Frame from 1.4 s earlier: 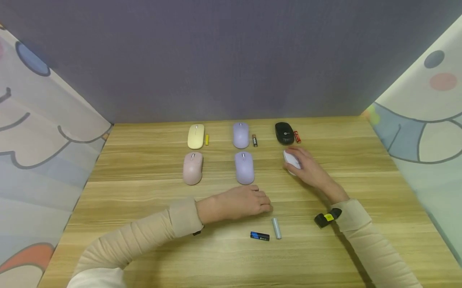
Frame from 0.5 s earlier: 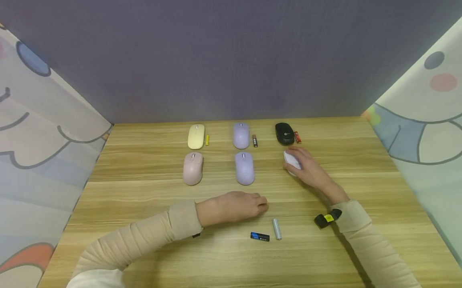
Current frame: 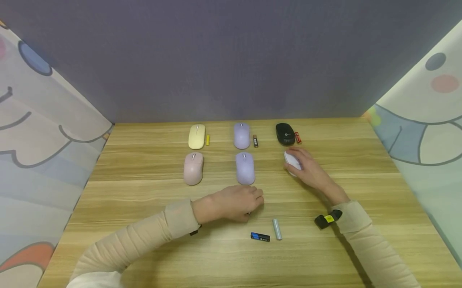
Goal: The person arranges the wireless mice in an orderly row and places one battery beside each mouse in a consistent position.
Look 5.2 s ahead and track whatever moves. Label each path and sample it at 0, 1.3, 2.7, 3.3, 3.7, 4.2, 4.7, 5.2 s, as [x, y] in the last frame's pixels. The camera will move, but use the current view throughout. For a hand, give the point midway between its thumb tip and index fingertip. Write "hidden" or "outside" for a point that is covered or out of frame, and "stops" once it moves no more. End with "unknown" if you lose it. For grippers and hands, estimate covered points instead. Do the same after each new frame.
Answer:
green and black battery: hidden [219, 174] [208, 170] stops
left hand: [253, 212] [219, 177] [207, 171] [208, 171] [209, 171] [204, 169] [200, 168] [198, 168]
right hand: [288, 159] [288, 159] [288, 159] [288, 159] [288, 159] [289, 160] [284, 167] [267, 191]

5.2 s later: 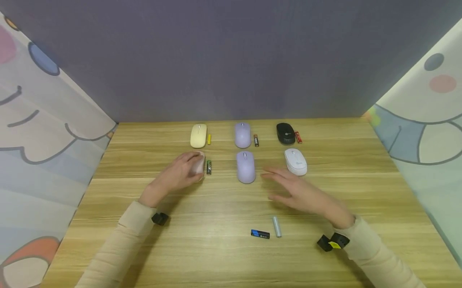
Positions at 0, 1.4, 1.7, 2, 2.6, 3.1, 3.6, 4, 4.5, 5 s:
blue and black battery: [261, 234] [261, 235] [261, 237] [258, 236] [254, 238] [252, 238] [250, 238] [247, 223] [252, 196] [260, 175]
right hand: [267, 189] [256, 247] [256, 247] [251, 246] [250, 248] [248, 246] [247, 246] [244, 230] [249, 200] [259, 178]

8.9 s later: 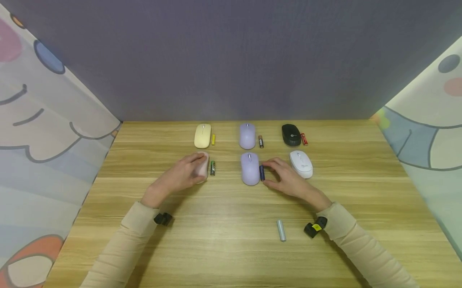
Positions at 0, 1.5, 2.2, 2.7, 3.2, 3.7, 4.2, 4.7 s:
right hand: [263, 174] [265, 175] [267, 176] [272, 188] [271, 212] [275, 232] [276, 239] [278, 239]

